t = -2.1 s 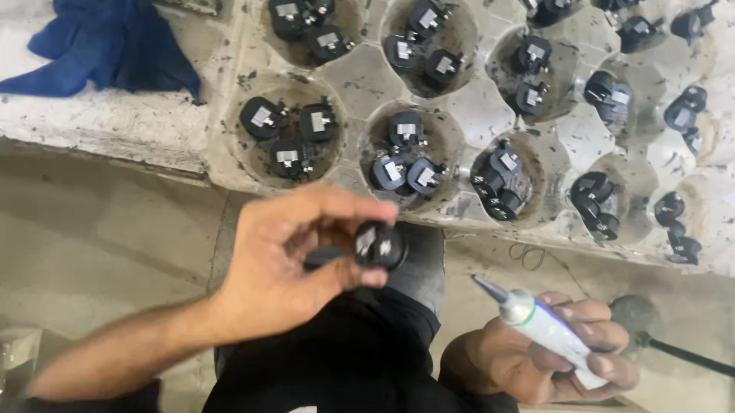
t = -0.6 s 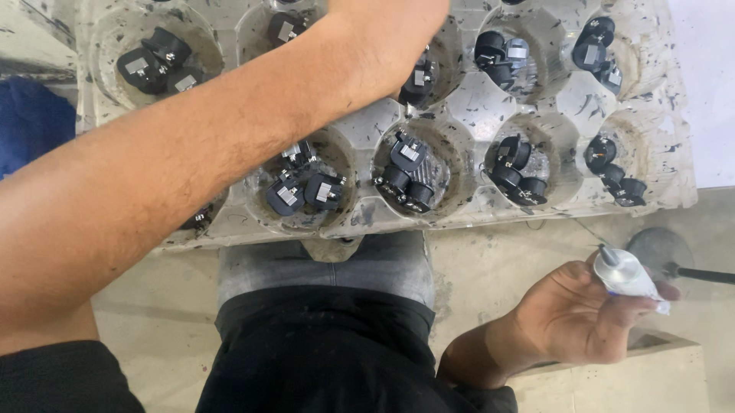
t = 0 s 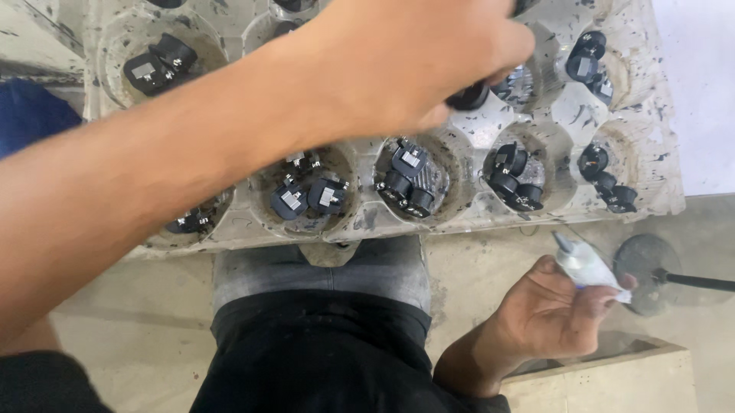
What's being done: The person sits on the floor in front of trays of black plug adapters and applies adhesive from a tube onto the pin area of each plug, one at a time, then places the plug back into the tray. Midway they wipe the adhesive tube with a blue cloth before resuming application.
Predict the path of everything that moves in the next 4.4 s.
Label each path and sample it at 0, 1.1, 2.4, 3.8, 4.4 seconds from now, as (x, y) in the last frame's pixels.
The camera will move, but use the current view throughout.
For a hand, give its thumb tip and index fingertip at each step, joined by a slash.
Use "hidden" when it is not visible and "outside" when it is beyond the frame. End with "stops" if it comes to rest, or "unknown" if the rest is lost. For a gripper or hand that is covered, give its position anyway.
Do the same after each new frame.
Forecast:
white and blue adhesive tube: (587, 267) (416, 313) (398, 314) (406, 306) (400, 303)
black plug adapter: (467, 94) (300, 276) (303, 270) (325, 283) (315, 284)
left hand: (441, 96)/(470, 69) (302, 293)/(285, 249) (308, 294)/(295, 241) (313, 307)/(322, 259) (295, 306)/(314, 263)
right hand: (607, 300)/(621, 276) (431, 323)/(471, 328) (409, 340)/(436, 338) (415, 311)/(449, 333) (411, 304)/(440, 326)

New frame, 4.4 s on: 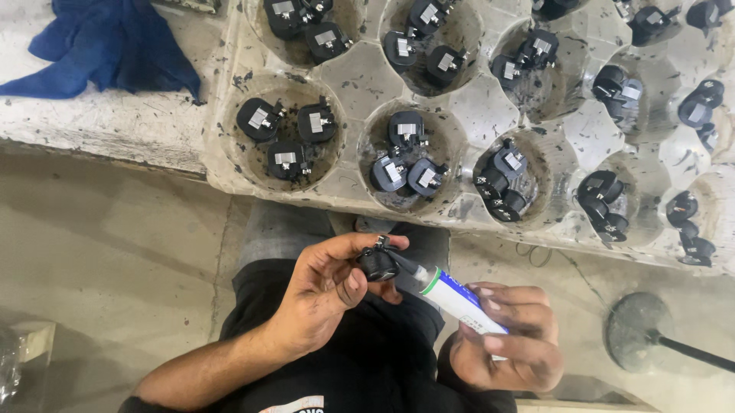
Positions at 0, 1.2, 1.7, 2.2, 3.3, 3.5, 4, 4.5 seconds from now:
white and blue adhesive tube: (456, 301) (565, 329) (568, 341) (566, 337) (502, 309) (489, 306) (497, 309) (497, 310)
black plug adapter: (378, 263) (546, 103) hidden hidden (542, 97) stops
black plug adapter: (630, 92) (630, 92) (652, 96) (676, 100) (414, 228) (415, 227) stops
left hand: (361, 278)/(383, 241) (499, 110)/(531, 89) unknown
right hand: (466, 304)/(495, 332) (583, 355)/(608, 354) (584, 364)/(599, 362) (584, 362)/(607, 354) (514, 321)/(552, 346) (499, 314)/(539, 345) (507, 313)/(543, 350) (508, 317)/(545, 349)

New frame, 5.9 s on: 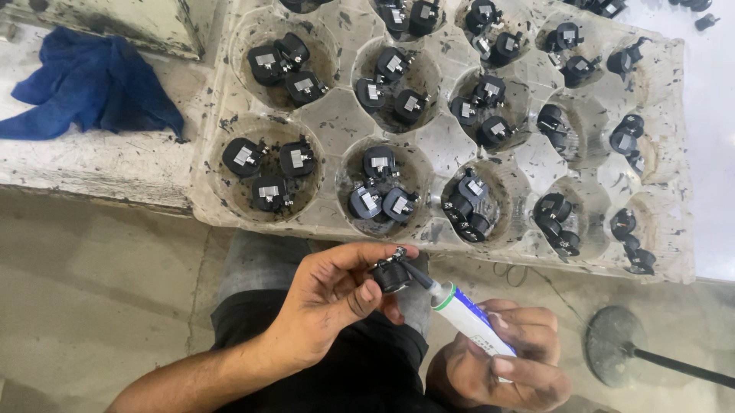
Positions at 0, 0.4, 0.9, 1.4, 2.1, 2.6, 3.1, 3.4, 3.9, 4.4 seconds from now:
white and blue adhesive tube: (469, 321) (534, 350) (574, 361) (551, 361) (537, 357) (515, 357) (447, 331) (446, 322) (448, 316) (451, 316)
black plug adapter: (392, 273) (419, 273) (597, 137) (575, 159) stops
black plug adapter: (549, 118) (549, 118) hidden hidden hidden (430, 247) (339, 271) (359, 257) (366, 253) (370, 254)
left hand: (373, 287)/(394, 253) (410, 289)/(428, 238) (560, 156)/(580, 122) (540, 149)/(556, 132) (515, 120)/(556, 118) (395, 260)/(440, 236) (344, 291)/(338, 245) (357, 268)/(358, 227) (364, 268)/(368, 224) (364, 271)/(374, 223)
right hand: (482, 319)/(518, 353) (540, 356)/(574, 375) (586, 377)/(597, 391) (559, 380)/(588, 396) (547, 377)/(579, 386) (526, 372)/(554, 386) (448, 346)/(498, 360) (448, 328)/(495, 355) (450, 322)/(490, 345) (452, 326)/(494, 348)

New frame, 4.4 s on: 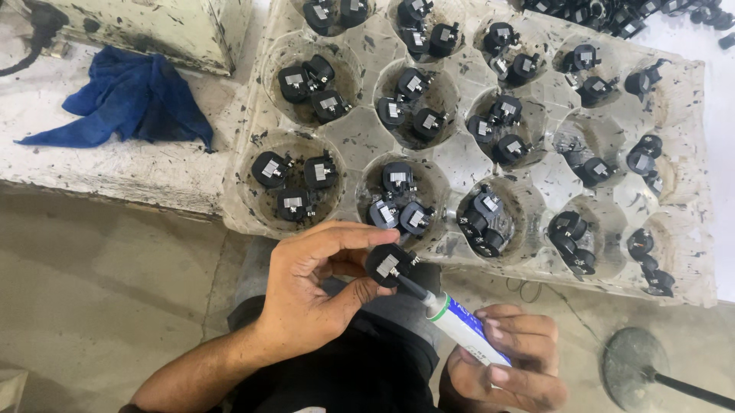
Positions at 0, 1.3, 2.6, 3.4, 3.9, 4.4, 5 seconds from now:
white and blue adhesive tube: (465, 329) (471, 337) (597, 410) (568, 397) (558, 386) (545, 372) (471, 361)
black plug adapter: (387, 265) (397, 289) (537, 160) (586, 136) stops
black plug adapter: (574, 159) (574, 159) (574, 159) (574, 159) (560, 211) (539, 288) (380, 327)
left hand: (380, 281)/(392, 235) (390, 312)/(408, 262) (533, 190)/(558, 141) (568, 129)/(572, 127) (554, 169)/(567, 135) (506, 311)/(527, 272) (380, 358)/(370, 321)
right hand: (465, 339)/(508, 363) (480, 343)/(516, 377) (587, 406)/outside (568, 401)/outside (569, 395)/(593, 408) (545, 381)/(572, 393) (470, 375)/(509, 383)

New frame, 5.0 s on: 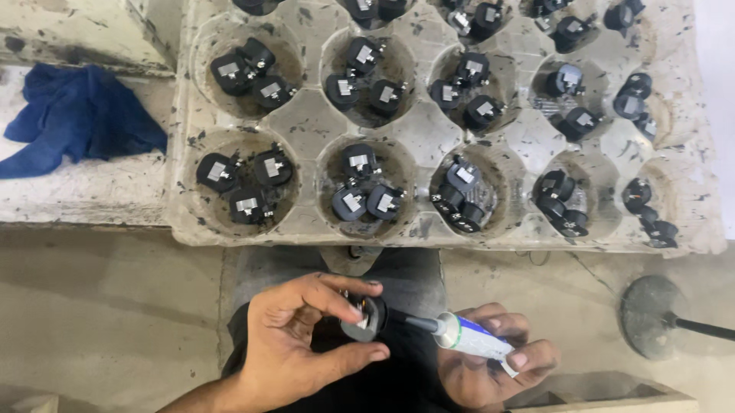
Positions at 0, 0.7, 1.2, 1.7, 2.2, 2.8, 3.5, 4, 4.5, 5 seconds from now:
white and blue adhesive tube: (471, 337) (447, 347) (437, 346) (428, 347) (427, 348) (446, 346) (436, 339) (491, 359) (536, 374) (535, 361)
black plug adapter: (364, 318) (327, 302) (329, 294) (333, 292) (331, 288) (348, 299) (354, 303) (352, 330) (522, 125) hidden
left hand: (371, 348)/(354, 313) (344, 315)/(337, 276) (339, 307)/(335, 266) (348, 311)/(342, 263) (348, 311)/(341, 260) (359, 322)/(355, 270) (348, 323)/(360, 281) (360, 354)/(369, 297) (517, 149)/(530, 100) (544, 124)/(537, 81)
right hand: (471, 352)/(513, 355) (448, 363)/(494, 369) (441, 355)/(483, 369) (438, 368)/(467, 370) (437, 373)/(468, 369) (451, 352)/(490, 367) (440, 344)/(479, 363) (494, 369)/(540, 380) (548, 387)/(580, 406) (537, 375)/(578, 393)

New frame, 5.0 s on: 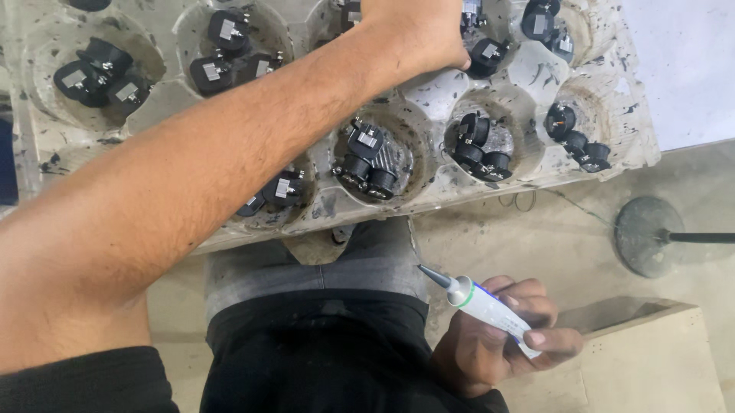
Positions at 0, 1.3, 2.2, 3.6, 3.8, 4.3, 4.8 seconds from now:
white and blue adhesive tube: (490, 311) (464, 298) (423, 296) (422, 299) (422, 297) (429, 299) (509, 304)
black plug adapter: (365, 140) (328, 268) (309, 255) (330, 272) (328, 270) (318, 278) (401, 126)
left hand: (470, 64)/(453, 18) (344, 279)/(343, 212) (312, 276)/(305, 221) (328, 296)/(340, 242) (325, 294)/(338, 243) (318, 296)/(327, 246) (380, 136)/(413, 109)
right hand: (493, 324)/(537, 333) (465, 310)/(507, 315) (433, 297)/(474, 313) (424, 290)/(473, 321) (426, 293)/(474, 319) (434, 303)/(482, 320) (522, 311)/(559, 328)

